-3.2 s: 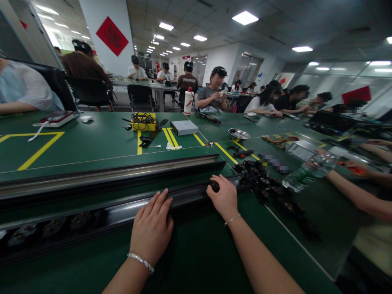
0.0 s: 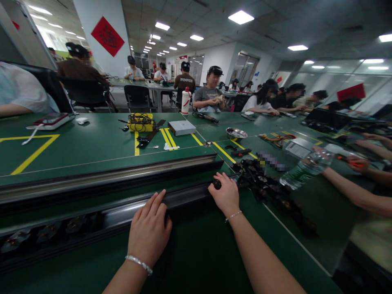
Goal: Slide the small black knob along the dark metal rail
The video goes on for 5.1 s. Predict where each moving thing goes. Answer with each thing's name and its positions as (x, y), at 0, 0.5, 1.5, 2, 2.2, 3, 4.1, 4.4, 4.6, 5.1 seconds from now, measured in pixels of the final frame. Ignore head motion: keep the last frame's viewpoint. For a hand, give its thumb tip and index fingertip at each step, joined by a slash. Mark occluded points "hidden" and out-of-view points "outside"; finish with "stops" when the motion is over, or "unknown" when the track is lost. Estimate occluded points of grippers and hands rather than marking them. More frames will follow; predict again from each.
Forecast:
left hand: (166, 215)/(168, 214) (166, 216)/(167, 214) (166, 216)/(168, 214) (166, 216)/(168, 214) (165, 216)/(168, 214) (166, 215)/(169, 212) (193, 207)/(192, 190) stops

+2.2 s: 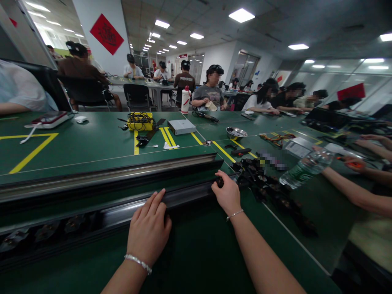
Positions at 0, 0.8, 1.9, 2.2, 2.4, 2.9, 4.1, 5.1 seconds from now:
left hand: (165, 215)/(168, 213) (166, 214)/(168, 211) (192, 206)/(191, 189) (191, 206)/(191, 190) (191, 206)/(191, 190) (190, 206)/(191, 191) (189, 207)/(191, 197) (189, 207)/(190, 203)

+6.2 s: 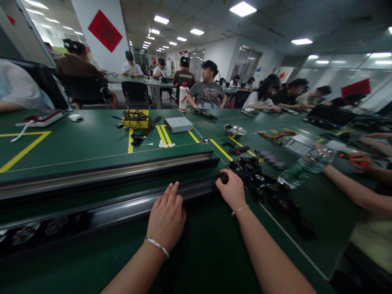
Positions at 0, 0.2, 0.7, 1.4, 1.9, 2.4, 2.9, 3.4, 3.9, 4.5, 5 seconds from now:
small black knob: (224, 178) (224, 178) (223, 178) (228, 178) (229, 178) (229, 177) (230, 177) (231, 177) (232, 176) stops
right hand: (220, 179)/(221, 172) (220, 179)/(220, 172) (221, 179)/(220, 173) (224, 179)/(224, 173) (224, 178)/(223, 173) (226, 178)/(224, 171) (225, 177)/(226, 171) (226, 177)/(226, 172) (228, 177)/(228, 169) stops

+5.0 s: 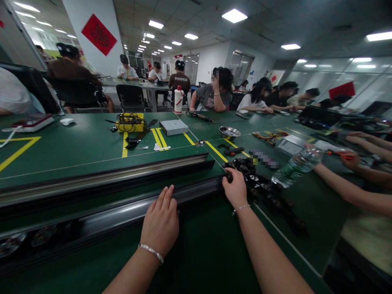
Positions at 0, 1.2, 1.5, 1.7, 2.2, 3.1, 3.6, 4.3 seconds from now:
small black knob: (229, 176) (232, 176) (235, 176) (236, 176) (237, 177) (245, 179) hidden hidden
left hand: (176, 209)/(177, 206) (177, 209)/(178, 206) (176, 210)/(177, 206) (176, 210)/(178, 206) (176, 210)/(177, 206) (175, 211)/(176, 208) (175, 210)/(177, 200) (138, 225)/(141, 204)
right hand: (226, 178)/(225, 169) (230, 177)/(227, 170) (232, 176)/(232, 169) (233, 176)/(233, 169) (234, 176)/(232, 171) (245, 181)/(241, 177) (240, 179)/(248, 165) (159, 201)/(161, 187)

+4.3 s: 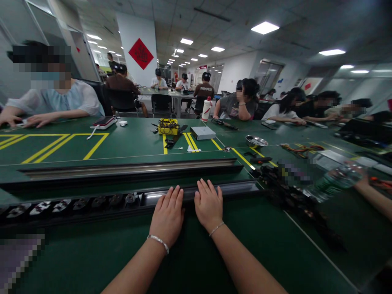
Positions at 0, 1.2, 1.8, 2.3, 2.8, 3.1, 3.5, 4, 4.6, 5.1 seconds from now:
left hand: (181, 207)/(183, 191) (145, 217)/(138, 196) (139, 231)/(136, 205) (137, 229)/(137, 207) (137, 228)/(137, 207) (139, 223)/(143, 202) stops
right hand: (197, 192)/(197, 182) (175, 212)/(168, 198) unknown

